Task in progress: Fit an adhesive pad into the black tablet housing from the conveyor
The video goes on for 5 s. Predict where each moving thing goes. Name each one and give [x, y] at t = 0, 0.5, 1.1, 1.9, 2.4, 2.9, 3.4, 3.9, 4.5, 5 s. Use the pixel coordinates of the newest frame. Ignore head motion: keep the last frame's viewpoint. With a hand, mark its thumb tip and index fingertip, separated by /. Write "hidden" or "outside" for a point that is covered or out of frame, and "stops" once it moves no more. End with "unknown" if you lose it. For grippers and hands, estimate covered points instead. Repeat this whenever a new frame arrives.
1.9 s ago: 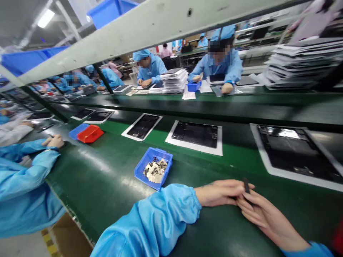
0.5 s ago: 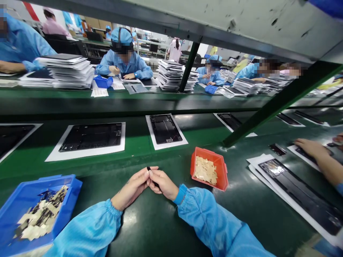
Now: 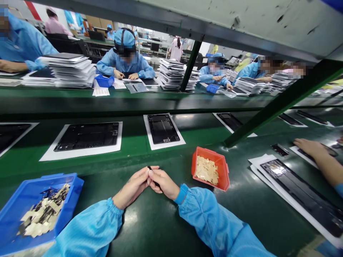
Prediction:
black tweezers: [152, 175] [152, 173] [153, 174] [150, 169] [150, 136] [157, 131] [162, 126] [156, 121] [173, 174] [162, 188]
black tablet housing: [163, 128] [163, 128] [163, 128] [163, 128] [163, 128] [135, 129] [140, 129] [111, 135] [146, 229] [138, 238]
white liner sheet: [158, 146] [158, 146] [158, 146] [158, 146] [158, 146] [129, 148] [135, 149] [92, 97] [90, 209] [103, 203]
small yellow and black adhesive pad: hidden hidden hidden hidden hidden [37, 192] [30, 194] [13, 205] [10, 207] hidden
left hand: [151, 170]/[158, 165] [150, 170]/[158, 166] [150, 172]/[156, 169] [59, 197]/[55, 203] [48, 200]/[47, 207] [22, 204]/[36, 195] [18, 210]/[37, 193] [1, 215]/[20, 206] outside/[15, 205] [60, 256]/[66, 253]
right hand: [149, 171]/[149, 182] [149, 171]/[149, 182] [150, 169]/[150, 180] [142, 167]/[147, 174] [146, 138]/[149, 142] [156, 134]/[160, 135] [159, 132]/[163, 133] [154, 125]/[157, 121] [165, 183]/[178, 182] [157, 189]/[156, 189]

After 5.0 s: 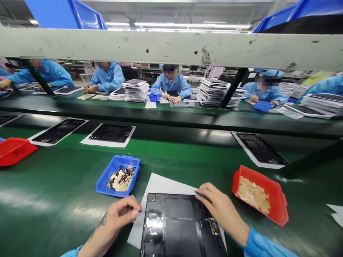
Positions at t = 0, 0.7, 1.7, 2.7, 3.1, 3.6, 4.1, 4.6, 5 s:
black tweezers: [203, 195] [188, 191] [249, 249] [287, 223] [287, 222] [300, 218] [307, 218] [293, 218] [287, 220]
white liner sheet: [162, 185] [163, 182] [169, 189] stops
small yellow and black adhesive pad: hidden hidden hidden [263, 214] [263, 212] [273, 207] [278, 202] [264, 203] [261, 203]
left hand: [137, 209]/[137, 211] [143, 226]/[139, 230] [143, 245]/[138, 250] [269, 212]/[258, 208] [271, 212]/[257, 208] [268, 203]/[260, 205] [260, 193]/[268, 192] [266, 200]/[262, 204] [261, 202]/[262, 206]
right hand: [198, 194]/[196, 195] [187, 192]/[190, 195] [238, 244]/outside [266, 212]/[264, 220] [267, 211]/[266, 219] [285, 206]/[279, 215] [288, 204]/[281, 210] [274, 205]/[270, 205] [265, 207]/[258, 205]

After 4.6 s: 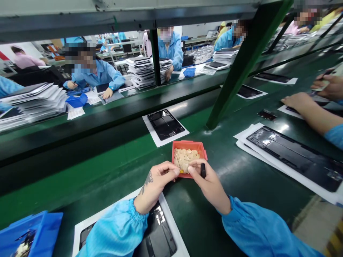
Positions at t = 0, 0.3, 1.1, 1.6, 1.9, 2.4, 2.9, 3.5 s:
black tweezers: [203, 171] [199, 176] [195, 181] [200, 160] [200, 156] [120, 189] [99, 247] [120, 210]
small yellow and black adhesive pad: [182, 171] [180, 173] [177, 181] [155, 190] [130, 208] [83, 232] [70, 234] [37, 237]
left hand: [180, 170]/[180, 174] [178, 173]/[181, 175] [174, 179]/[176, 184] [150, 188]/[149, 170] [121, 207]/[125, 181] [72, 233]/[93, 221] [61, 231]/[79, 222] [24, 241]/[44, 227]
right hand: [189, 168]/[190, 168] [183, 175]/[180, 175] [186, 180]/[185, 187] [198, 161]/[195, 160] [195, 155]/[195, 154] [116, 180]/[114, 185] [94, 254]/[80, 249] [113, 215]/[113, 215]

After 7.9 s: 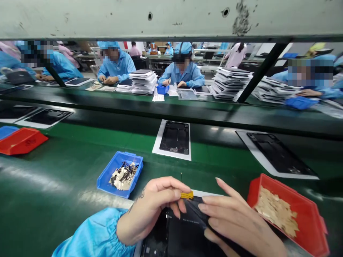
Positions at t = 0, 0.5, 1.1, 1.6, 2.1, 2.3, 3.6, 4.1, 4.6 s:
black tweezers: [217, 232] [235, 226] [258, 217] [188, 183] [181, 180] [181, 180] [176, 186] stops
small yellow and black adhesive pad: [186, 195] [189, 200] [191, 202] [167, 197] [163, 193] stops
left hand: [182, 192]/[190, 192] [183, 197]/[193, 199] [176, 193]/[187, 187] [160, 202]/[166, 195] [157, 212]/[163, 198] [158, 206]/[166, 200] [158, 206]/[162, 203] [157, 206]/[162, 203] [159, 205]/[162, 195]

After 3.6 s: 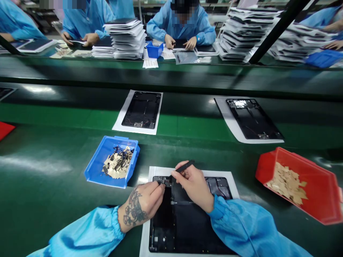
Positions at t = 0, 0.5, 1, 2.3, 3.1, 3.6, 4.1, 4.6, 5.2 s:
black tweezers: [181, 168] [181, 168] [181, 170] [188, 168] [188, 170] [191, 167] [191, 164] [182, 183] [194, 172]
left hand: [161, 192]/[166, 187] [161, 192]/[165, 187] [162, 189]/[166, 179] [163, 189]/[165, 178] [165, 190]/[168, 178] [163, 195]/[172, 178] [162, 195]/[172, 181] stops
right hand: [174, 172]/[176, 170] [173, 172]/[175, 170] [173, 172]/[176, 174] [179, 168]/[182, 169] [179, 170]/[181, 172] [182, 167]/[186, 169] [182, 166]/[181, 165] [172, 184]/[170, 184] [195, 175]/[189, 171]

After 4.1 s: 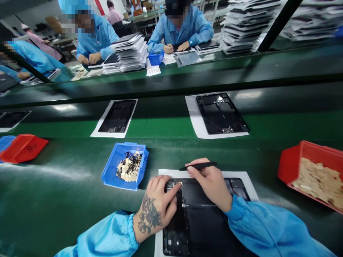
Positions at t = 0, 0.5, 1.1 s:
black tweezers: [199, 166] [190, 186] [204, 174]
right hand: [190, 168]/[189, 167] [181, 186]/[179, 187] [205, 177]/[199, 173]

